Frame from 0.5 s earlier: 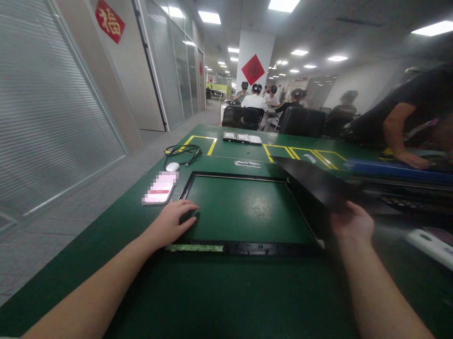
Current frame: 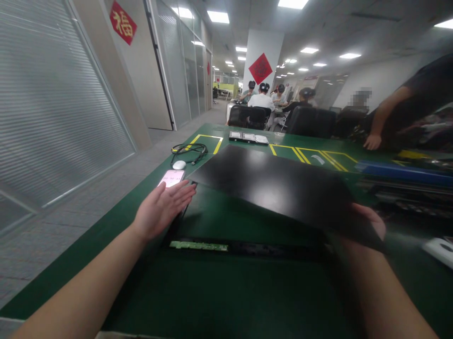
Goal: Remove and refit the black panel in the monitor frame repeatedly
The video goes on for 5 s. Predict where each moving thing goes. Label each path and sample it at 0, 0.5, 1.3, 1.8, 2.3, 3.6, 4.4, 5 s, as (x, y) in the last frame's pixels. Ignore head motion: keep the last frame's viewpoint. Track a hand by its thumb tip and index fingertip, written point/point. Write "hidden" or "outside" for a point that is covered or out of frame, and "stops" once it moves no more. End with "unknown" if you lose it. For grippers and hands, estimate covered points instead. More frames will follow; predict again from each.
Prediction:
thin black display panel: (296, 190) (250, 194) (238, 195) (239, 195) (240, 197) (243, 199) stops
left hand: (170, 181)/(192, 181) (167, 188)/(182, 176) (178, 192)/(186, 177) (184, 196)/(190, 179) (184, 195)/(190, 180) (191, 199)/(194, 184) (193, 202)/(197, 186) (194, 203)/(196, 185)

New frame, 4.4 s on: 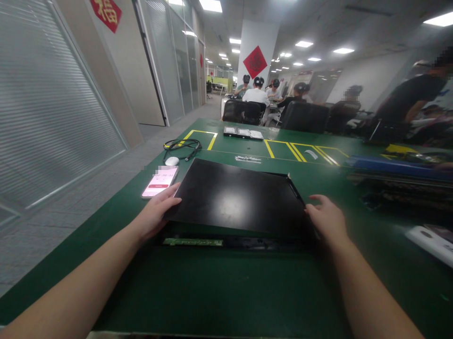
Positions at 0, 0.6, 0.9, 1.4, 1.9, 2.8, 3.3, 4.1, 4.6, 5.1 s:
left hand: (186, 198)/(190, 183) (187, 199)/(189, 181) (187, 200)/(189, 181) (185, 199)/(188, 182) (184, 199)/(188, 183) (184, 195)/(188, 185) (183, 197)/(187, 185) (183, 194)/(187, 182) (183, 197)/(186, 189) (188, 203)/(186, 194)
right hand: (309, 206)/(308, 199) (309, 207)/(307, 203) stops

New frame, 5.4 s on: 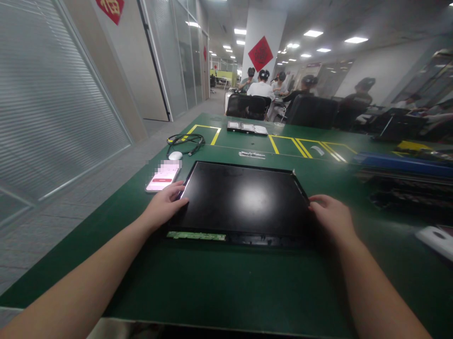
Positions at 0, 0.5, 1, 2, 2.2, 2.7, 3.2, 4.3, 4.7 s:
left hand: (191, 199)/(190, 191) (192, 200)/(190, 193) (192, 199)/(190, 189) (184, 228)/(194, 212) (183, 227)/(193, 213) (181, 227)/(187, 217) (181, 226)/(196, 211) stops

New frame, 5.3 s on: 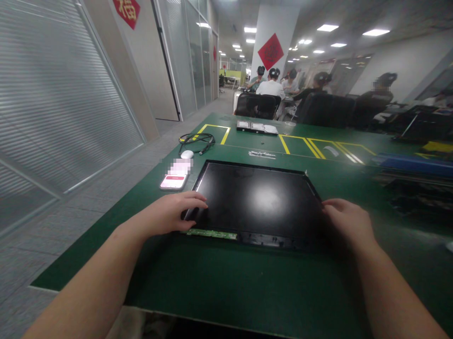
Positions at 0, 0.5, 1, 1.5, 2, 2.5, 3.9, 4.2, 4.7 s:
left hand: (192, 222)/(208, 211) (194, 200)/(196, 199) (193, 199)/(199, 198) (189, 201)/(200, 197) (189, 201)/(199, 197) (192, 198)/(197, 186) (196, 198)/(198, 189) (207, 216)/(208, 194) (203, 222)/(214, 208)

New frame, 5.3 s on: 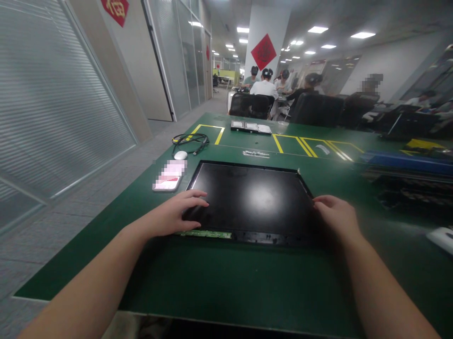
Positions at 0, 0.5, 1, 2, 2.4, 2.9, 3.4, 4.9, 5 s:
left hand: (200, 223)/(209, 209) (191, 201)/(196, 192) (192, 192)/(190, 175) (191, 195)/(184, 175) (190, 194)/(185, 175) (191, 192)/(187, 176) (195, 195)/(190, 179) (189, 195)/(188, 183) (190, 195)/(189, 183)

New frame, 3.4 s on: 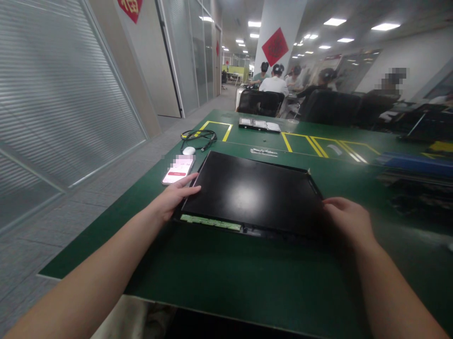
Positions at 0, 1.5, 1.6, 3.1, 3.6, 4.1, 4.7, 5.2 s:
thin black display panel: (256, 190) (250, 193) (250, 193) hidden (350, 181) (353, 186) (345, 186) (343, 185)
left hand: (202, 190)/(198, 175) (197, 190)/(196, 179) (198, 190)/(197, 178) (198, 179)/(199, 171) (201, 186)/(199, 174) (204, 194)/(198, 171) (204, 198)/(200, 178) (204, 198)/(201, 180)

